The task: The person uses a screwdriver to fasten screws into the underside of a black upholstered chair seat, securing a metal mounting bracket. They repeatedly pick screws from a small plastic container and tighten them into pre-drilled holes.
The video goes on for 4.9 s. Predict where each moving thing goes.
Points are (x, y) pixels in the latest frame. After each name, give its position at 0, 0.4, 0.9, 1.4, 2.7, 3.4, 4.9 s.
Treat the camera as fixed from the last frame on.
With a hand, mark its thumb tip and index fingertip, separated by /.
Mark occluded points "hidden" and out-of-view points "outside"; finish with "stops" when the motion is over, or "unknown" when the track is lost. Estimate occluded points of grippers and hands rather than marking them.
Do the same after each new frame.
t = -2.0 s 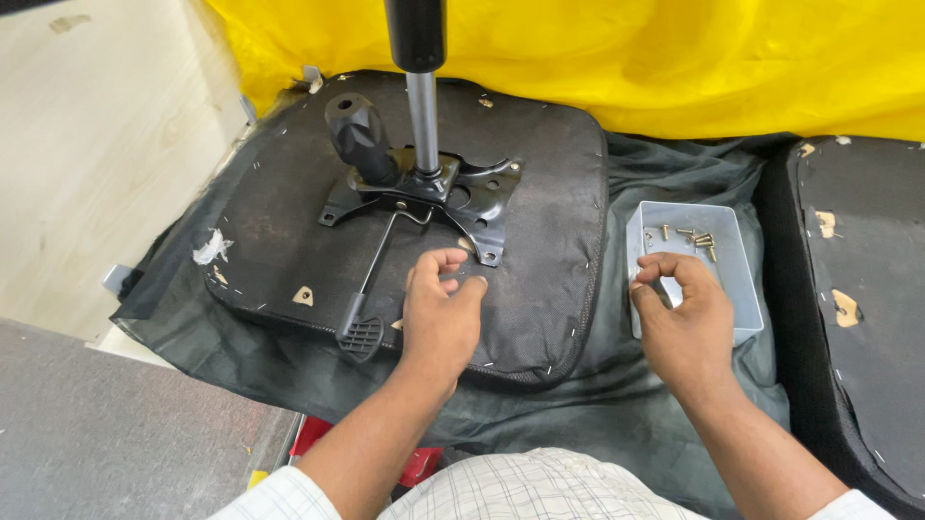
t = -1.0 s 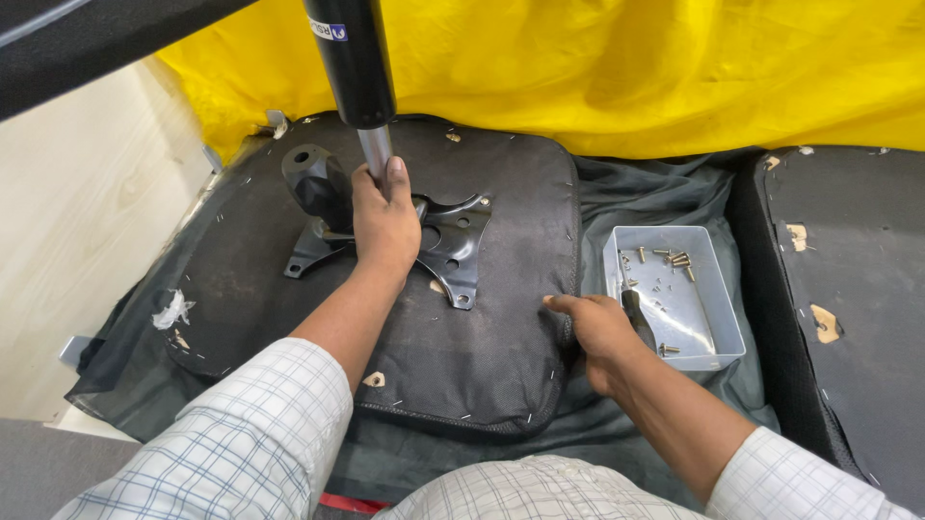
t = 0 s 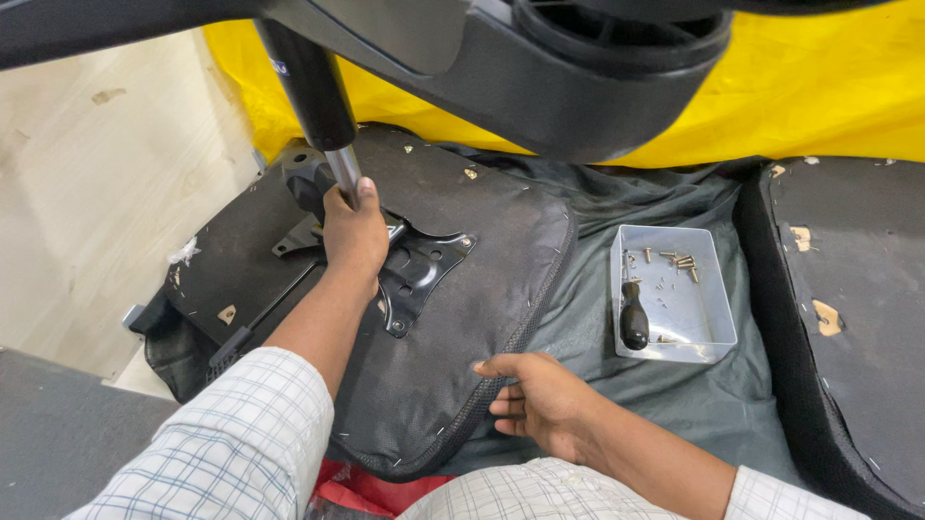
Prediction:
black chair seat with bracket and gas lift: (369, 286) (376, 295) (376, 297) (354, 302) (375, 322) (400, 358) (287, 352)
left hand: (367, 190)/(350, 194) (384, 229)/(342, 204) (350, 219)/(310, 207) (320, 207)/(303, 210) (344, 197)/(329, 208) (438, 208)/(415, 222) (435, 221)/(409, 222)
right hand: (482, 366)/(496, 376) (498, 288)/(498, 283) (499, 242)/(510, 228) (497, 251)/(519, 221) (548, 321)/(574, 312) (578, 465)/(623, 462) outside

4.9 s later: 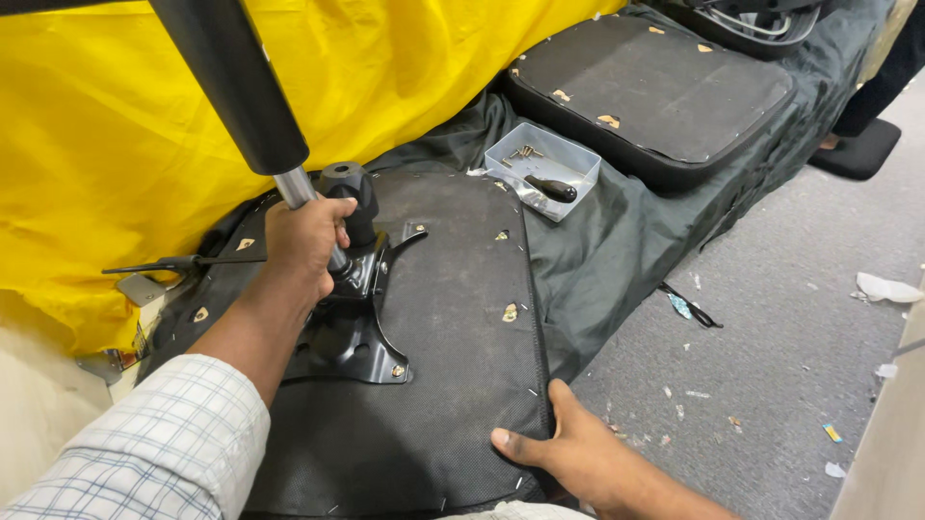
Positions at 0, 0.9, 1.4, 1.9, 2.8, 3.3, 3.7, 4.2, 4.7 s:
black chair seat with bracket and gas lift: (354, 347) (386, 329) (371, 314) (364, 302) (363, 312) (360, 307) (340, 307) (351, 307) (344, 303)
left hand: (351, 201)/(334, 215) (312, 220)/(308, 233) (318, 239)/(288, 239) (307, 234)/(283, 239) (269, 218)/(279, 243) (267, 211)/(272, 227) (286, 189)/(291, 209) (316, 192)/(313, 206) (315, 191)/(311, 205)
right hand: (491, 433)/(520, 396) (527, 387)/(531, 385) (482, 250)/(482, 258) (429, 214)/(435, 211) (423, 204)/(427, 166) (446, 197)/(462, 197) (473, 223)/(506, 220) (490, 248)/(517, 247) (482, 239)/(507, 239)

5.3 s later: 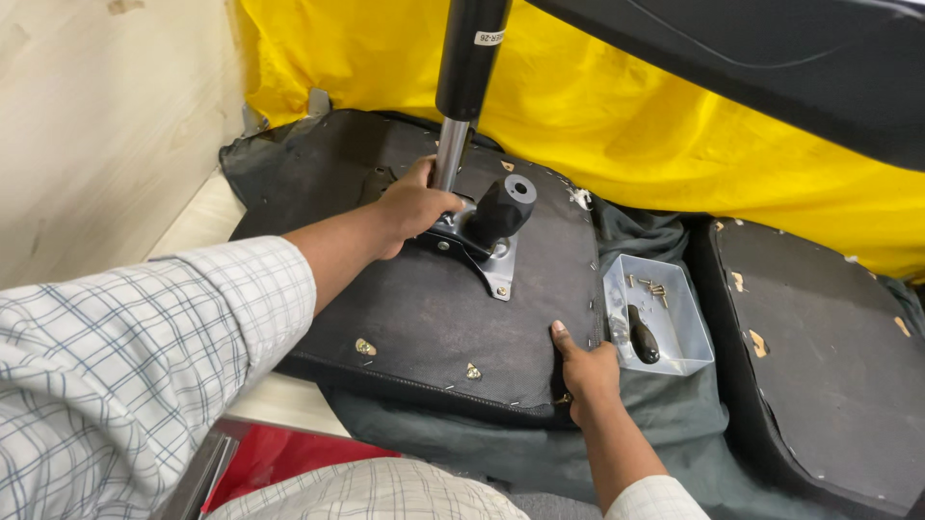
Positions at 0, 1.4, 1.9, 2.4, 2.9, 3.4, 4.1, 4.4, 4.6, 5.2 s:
black chair seat with bracket and gas lift: (419, 263) (415, 250) (412, 254) (414, 252) (412, 255) (407, 245) stops
black-handled screwdriver: (639, 329) (639, 329) (639, 329) (634, 313) (647, 311) (633, 293) (561, 345) (590, 361) (641, 360) (743, 364)
small metal screw: hidden hidden hidden hidden hidden (574, 226) (478, 292) (499, 303) (553, 306) hidden
left hand: (461, 207)/(441, 164) (410, 319)/(413, 283) (421, 340)/(438, 301) (489, 364)/(499, 331) (491, 359)/(496, 334) (458, 325)/(474, 299) (474, 303)/(481, 292) (491, 303)/(500, 305) (547, 311)/(551, 312) (637, 284)/(626, 285)
right hand: (553, 325)/(599, 345) (520, 350)/(544, 326) (529, 352)/(542, 339) (628, 323)/(660, 310) (658, 319)/(664, 309) (668, 330)/(666, 305) (620, 375)/(611, 357) (658, 393)/(646, 374) (703, 390)/(693, 374) (794, 380)/(785, 363)

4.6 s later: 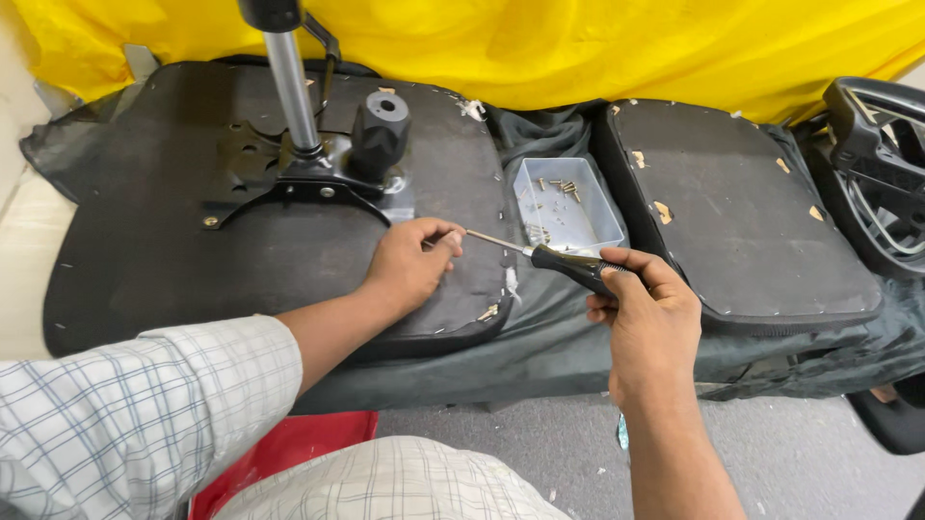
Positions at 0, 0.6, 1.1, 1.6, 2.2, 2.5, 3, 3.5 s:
black-handled screwdriver: (554, 259) (663, 235) (639, 235) (606, 239) (591, 246) (585, 237) (569, 244) (569, 253)
left hand: (457, 237)/(463, 238) (543, 189)/(534, 194) (478, 266)/(475, 256) (496, 305)/(492, 292) (496, 305)/(490, 300) (494, 304)/(496, 294) (483, 304)/(493, 298) (501, 322)/(495, 303)
right hand: (611, 270)/(600, 257) (688, 238)/(679, 225) (639, 218)/(648, 179) (613, 218)/(629, 179) (595, 236)/(601, 185) (574, 234)/(579, 179) (564, 237)/(559, 191) (555, 234)/(576, 223)

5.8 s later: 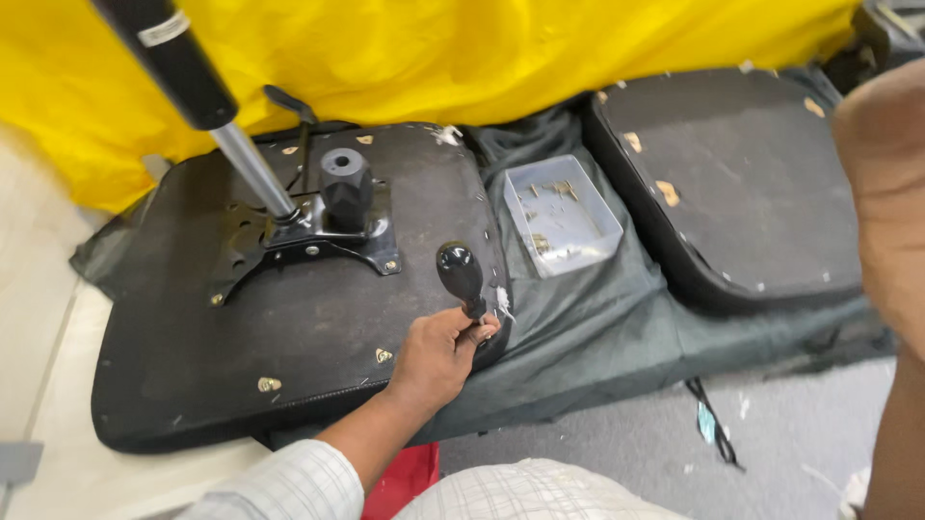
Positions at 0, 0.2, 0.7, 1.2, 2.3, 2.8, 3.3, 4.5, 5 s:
black-handled screwdriver: (465, 286) (458, 286) (466, 287) (474, 288) (482, 277) stops
right hand: outside outside/(854, 5) (449, 299)/(441, 259) (463, 298)/(466, 261) (501, 257)/(492, 235) (498, 259)/(490, 225) (503, 254)/(502, 219) (504, 269)/(504, 229) (496, 268)/(499, 230)

